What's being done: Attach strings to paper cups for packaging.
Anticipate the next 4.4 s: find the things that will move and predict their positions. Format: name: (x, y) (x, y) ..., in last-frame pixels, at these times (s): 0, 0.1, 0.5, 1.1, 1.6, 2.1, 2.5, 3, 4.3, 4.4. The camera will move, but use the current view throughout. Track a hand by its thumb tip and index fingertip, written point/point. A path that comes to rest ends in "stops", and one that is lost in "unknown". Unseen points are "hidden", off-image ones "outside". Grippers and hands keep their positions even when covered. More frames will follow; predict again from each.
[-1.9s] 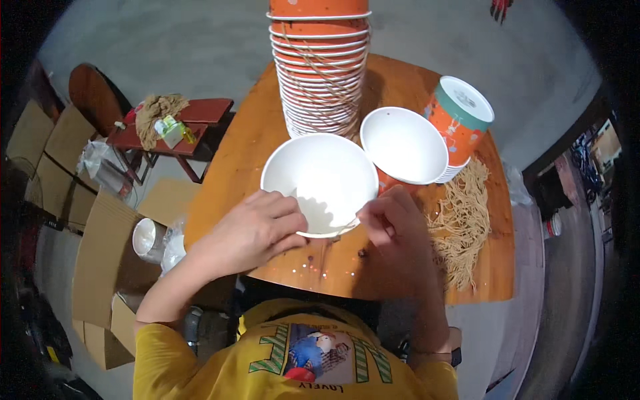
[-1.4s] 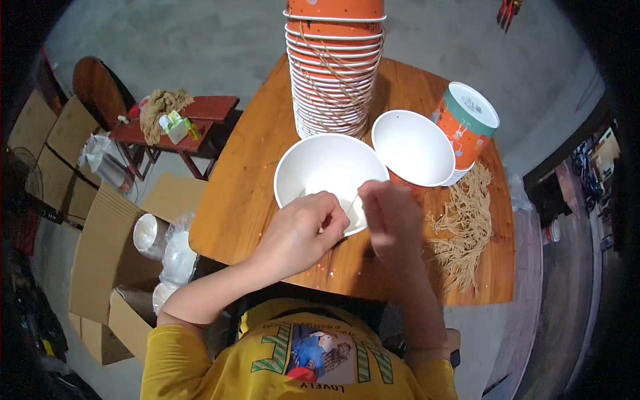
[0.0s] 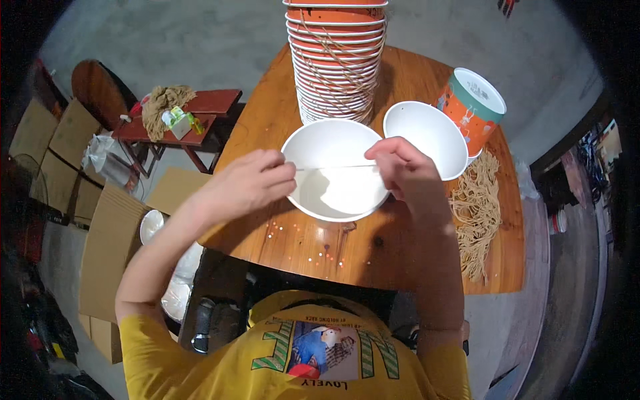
orange paper cup with white interior: (335, 171) (325, 176) (314, 172) (320, 172) (320, 172) (322, 171) (313, 167) (311, 169) (327, 166) (327, 166)
tan twine string: (336, 167) (339, 158) (357, 163) (381, 145) (373, 170) (359, 198) (333, 156) (337, 153) (359, 162) (359, 162)
left hand: (275, 194)/(284, 186) (264, 176)/(269, 170) (278, 143)/(294, 126) (361, 226)/(365, 228) (323, 259)/(331, 243) (331, 229)/(335, 209) (300, 180)/(305, 170) (303, 189)/(312, 171) (329, 200)/(344, 172) (330, 201)/(345, 171)
right hand: (380, 156)/(369, 157) (397, 155)/(387, 156) (426, 162)/(404, 156) (426, 182)/(389, 171) (397, 209)/(399, 186) (384, 215)/(381, 218) (357, 198)/(353, 197) (337, 205)/(347, 192) (353, 201)/(367, 192) (353, 201)/(367, 192)

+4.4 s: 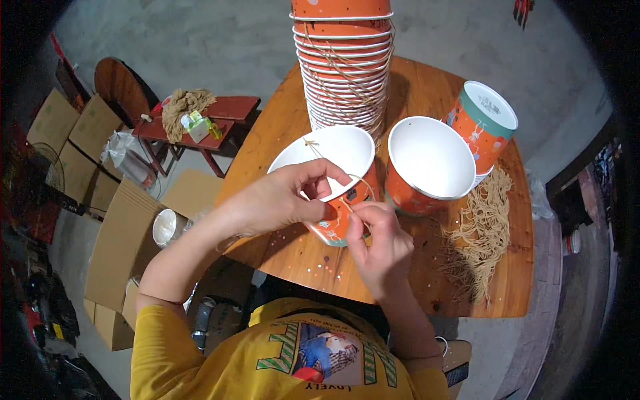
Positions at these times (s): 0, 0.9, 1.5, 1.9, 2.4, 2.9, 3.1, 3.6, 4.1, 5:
orange paper cup with white interior: (327, 180) (330, 182) (333, 183) (336, 183) (337, 186) (335, 185) (335, 184) (334, 186) (331, 187) (339, 187)
tan twine string: (358, 178) (372, 200) (357, 193) (360, 201) (367, 216) (367, 180) (368, 182) (363, 188) (335, 175) (353, 183)
left hand: (327, 215)/(344, 186) (357, 210)/(352, 205) (367, 218)/(369, 203) (366, 223)/(362, 225) (374, 220)/(376, 225) (370, 222)/(376, 232) (371, 222)/(374, 231) (370, 217)/(377, 222) (364, 230)/(373, 214) (365, 236)/(370, 226)
right hand: (351, 217)/(363, 209) (377, 229)/(381, 222) (370, 204)/(370, 196) (368, 208)/(372, 197) (373, 206)/(377, 197) (390, 213)/(393, 204) (380, 223)/(389, 213) (362, 236)/(364, 231) (380, 228)/(386, 214) (375, 232)/(384, 227)

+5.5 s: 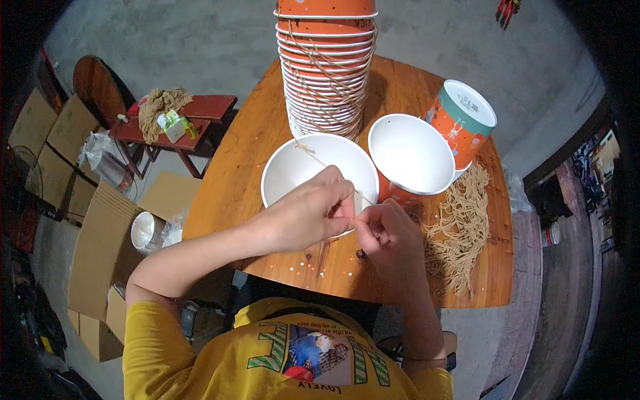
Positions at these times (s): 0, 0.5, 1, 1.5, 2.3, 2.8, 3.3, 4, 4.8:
tan twine string: (323, 164) (328, 165) (338, 174) (338, 173) (340, 177) (334, 172) (334, 173) (329, 170) (314, 170)
left hand: (347, 227)/(343, 218) (345, 222)/(352, 210) (346, 216)/(352, 204) (351, 220)/(348, 212) (350, 219)/(344, 217) (349, 213)/(342, 212) (348, 214)/(342, 213) (351, 216)/(354, 199) (354, 207)/(350, 195)

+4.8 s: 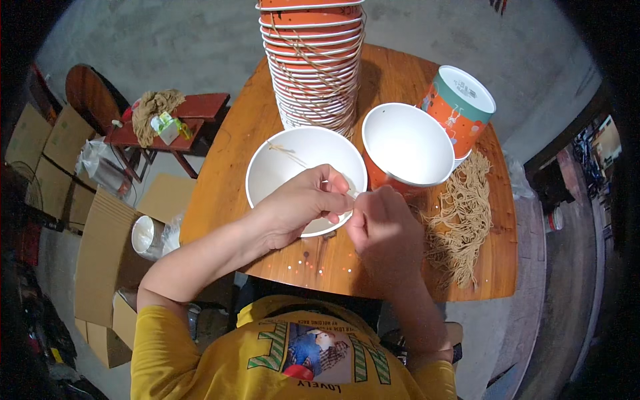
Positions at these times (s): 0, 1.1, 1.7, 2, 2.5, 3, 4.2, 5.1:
tan twine string: (305, 166) (342, 188) (291, 173) (293, 173) (292, 172) (291, 170) (341, 186) (333, 185)
right hand: (358, 210)/(367, 210) (365, 209)/(369, 203) (362, 207)/(365, 194) (364, 200)/(365, 197) (363, 198)/(368, 194) (360, 194)/(361, 201) (360, 200)/(365, 195) (358, 202)/(360, 197)

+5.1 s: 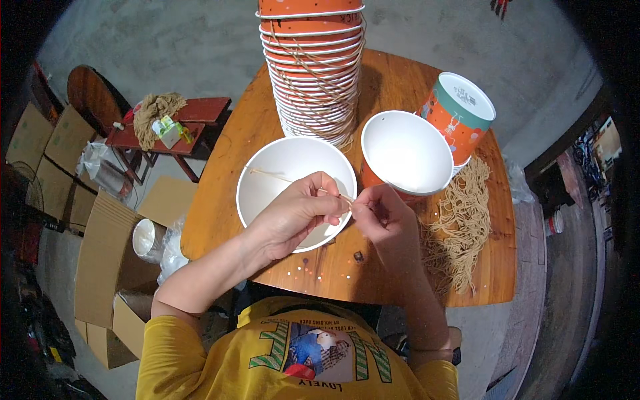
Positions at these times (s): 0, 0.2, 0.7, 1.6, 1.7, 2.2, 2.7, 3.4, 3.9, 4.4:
tan twine string: (332, 193) (333, 193) (303, 178) (294, 178) (295, 178) (336, 193) (338, 195) (330, 193) (320, 194) (333, 184)
left hand: (340, 206)/(332, 195) (341, 207)/(334, 195) (352, 215)/(350, 198) (330, 213)/(331, 209) (332, 212)/(331, 210) (333, 217)/(328, 214) (335, 213)/(331, 207) (327, 222)/(325, 215) (313, 239)/(311, 225) (290, 252)/(287, 234)
right hand: (357, 210)/(359, 204) (366, 202)/(362, 206) (358, 208)/(356, 208) (353, 217)/(352, 210) (352, 217)/(353, 209) (351, 221)/(356, 215) (348, 226)/(351, 220) (338, 228)/(345, 222) (340, 244)/(343, 232) (341, 235)/(334, 219)

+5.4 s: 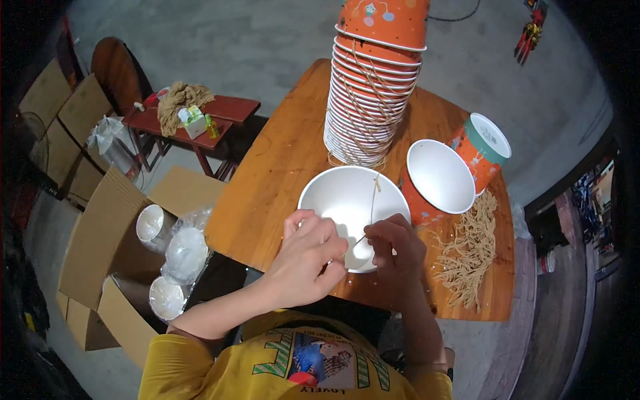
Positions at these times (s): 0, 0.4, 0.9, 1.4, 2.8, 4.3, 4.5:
orange paper cup with white interior: (354, 217) (353, 218) (285, 236) (272, 184) (303, 183) stops
tan twine string: (372, 212) (372, 210) (366, 194) (336, 201) stops
left hand: (337, 263)/(337, 259) (335, 274)/(342, 263) (275, 167)/(282, 173) (247, 147)/(252, 146) outside (458, 392)/(474, 387) outside
right hand: (365, 240)/(368, 228) (368, 228)/(367, 223) (391, 187)/(385, 179) (420, 213)/(418, 208) (397, 278)/(399, 272) (389, 280)/(394, 274) (388, 283)/(393, 277)

